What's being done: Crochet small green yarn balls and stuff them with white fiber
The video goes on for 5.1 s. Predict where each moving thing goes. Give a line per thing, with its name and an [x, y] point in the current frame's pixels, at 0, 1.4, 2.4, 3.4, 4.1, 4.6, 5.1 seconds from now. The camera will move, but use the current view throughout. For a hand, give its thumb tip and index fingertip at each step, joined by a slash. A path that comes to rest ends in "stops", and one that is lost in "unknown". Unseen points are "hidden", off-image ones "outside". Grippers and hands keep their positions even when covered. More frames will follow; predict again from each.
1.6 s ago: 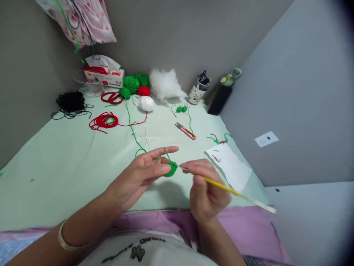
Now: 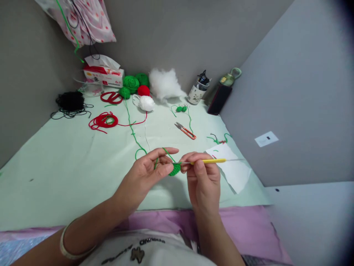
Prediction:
yellow-handled crochet hook: [210, 161] [196, 200] [215, 169] [207, 165] [218, 177] [218, 176] [212, 163]
left hand: [176, 162]/[178, 152] [175, 159]/[179, 150] [170, 168]/[173, 153] [177, 165]/[179, 150] [174, 162]/[175, 147] [175, 163]/[176, 151] [176, 167]/[173, 144]
right hand: [197, 159]/[189, 163] [182, 175]/[174, 168] [195, 165]/[185, 167] [191, 162]/[184, 162] [199, 171]/[189, 165] [201, 169]/[191, 164] [201, 160]/[190, 163]

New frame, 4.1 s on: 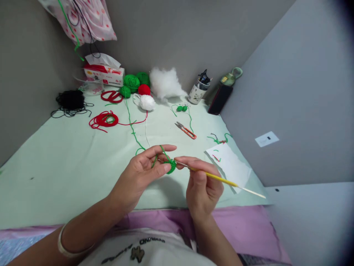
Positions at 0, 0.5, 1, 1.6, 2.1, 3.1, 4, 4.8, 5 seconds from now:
yellow-handled crochet hook: [218, 178] [218, 177] [212, 164] [214, 194] [220, 190] [207, 168] [190, 210] [217, 167] [206, 170]
small green crochet piece: [171, 166] [172, 167] [174, 169] [169, 165] [173, 171] [175, 171] [174, 169] [170, 169] [178, 174]
left hand: [174, 162]/[175, 148] [175, 164]/[176, 151] [176, 168]/[173, 144] [168, 168]/[173, 147] [175, 166]/[176, 146] [180, 170]/[180, 150] [177, 170]/[174, 148] [171, 161]/[176, 152] [178, 170]/[182, 155]
right hand: [199, 172]/[189, 166] [201, 170]/[191, 165] [201, 161]/[190, 164] [189, 177]/[177, 174] [194, 176]/[184, 171] [193, 164]/[185, 165] [177, 179]/[169, 175] [202, 164]/[193, 164] [189, 165]/[182, 164]

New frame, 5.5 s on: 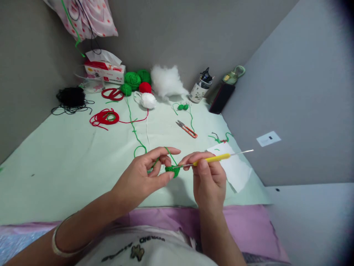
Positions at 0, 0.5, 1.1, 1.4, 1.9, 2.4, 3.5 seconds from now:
yellow-handled crochet hook: [212, 159] [193, 210] [198, 196] [222, 169] [211, 157] [218, 166] [214, 159]
left hand: [174, 172]/[178, 154] [177, 169]/[176, 146] [180, 164]/[179, 144] [174, 158]/[179, 147] [179, 171]/[181, 155] [171, 170]/[177, 155] [176, 167]/[181, 147]
right hand: [200, 159]/[190, 162] [179, 177]/[170, 174] [181, 172]/[173, 165] [205, 164]/[195, 164] [200, 155]/[191, 160] [200, 164]/[189, 166] [204, 158]/[195, 162]

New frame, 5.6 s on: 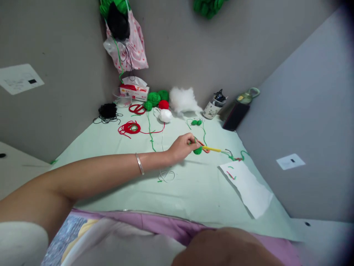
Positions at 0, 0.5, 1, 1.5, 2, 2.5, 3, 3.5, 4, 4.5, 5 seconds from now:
yellow-handled crochet hook: [212, 149] [206, 159] [186, 157] [236, 174] [251, 180] [275, 191] [287, 210] [275, 221] [273, 205] [264, 212] [261, 186]
small green crochet piece: [197, 150] [190, 161] [167, 163] [203, 173] [230, 182] [246, 194] [247, 200] [234, 195] [232, 199] [224, 202] [212, 179]
left hand: [200, 146]/[196, 146] [195, 154]/[187, 157] [172, 151]/[167, 154] [208, 168]/[203, 155] [192, 154]/[191, 148] unknown

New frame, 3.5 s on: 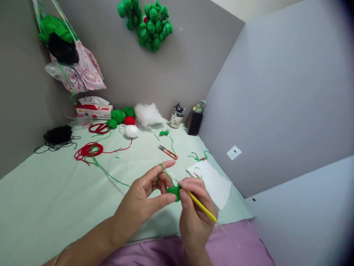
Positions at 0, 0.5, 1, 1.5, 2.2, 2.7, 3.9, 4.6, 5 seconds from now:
yellow-handled crochet hook: [201, 206] [202, 193] [194, 201] [194, 179] [188, 210] [177, 212] [195, 183] [189, 186] [192, 177]
small green crochet piece: [175, 194] [176, 198] [169, 204] [163, 184] [162, 187] [159, 186] [158, 185] [161, 185] [159, 190]
left hand: [176, 193]/[173, 161] [183, 198]/[171, 159] [171, 194]/[172, 163] [166, 183]/[165, 160] [164, 180]/[163, 161] [163, 177]/[165, 164] [158, 185]/[164, 168] [164, 182]/[166, 167] [165, 186]/[168, 166]
right hand: [181, 189]/[181, 189] [185, 189]/[182, 188] [174, 194]/[170, 192] [183, 177]/[177, 177] [172, 189]/[165, 183] [168, 188]/[161, 182] [178, 182]/[170, 184] [175, 181]/[168, 181] [181, 177]/[174, 181]

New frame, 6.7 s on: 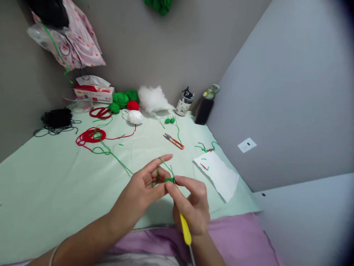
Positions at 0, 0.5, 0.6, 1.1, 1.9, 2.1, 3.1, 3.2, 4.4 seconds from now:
yellow-handled crochet hook: [185, 229] [205, 199] [187, 221] [207, 180] [213, 210] [217, 213] [219, 188] [216, 188] [203, 174]
left hand: [173, 179]/[172, 157] [175, 177]/[175, 159] [173, 175]/[176, 160] [176, 185]/[178, 165] [168, 182]/[173, 161] [170, 182]/[172, 160] [169, 177]/[171, 161] [168, 178]/[170, 160] [172, 184]/[178, 167]
right hand: [175, 191]/[168, 185] [179, 182]/[172, 179] [178, 186]/[169, 181] [189, 175]/[182, 178] [187, 192]/[177, 189] [189, 195]/[179, 190] [198, 182]/[190, 184] [197, 182]/[189, 184] [195, 171]/[187, 176]

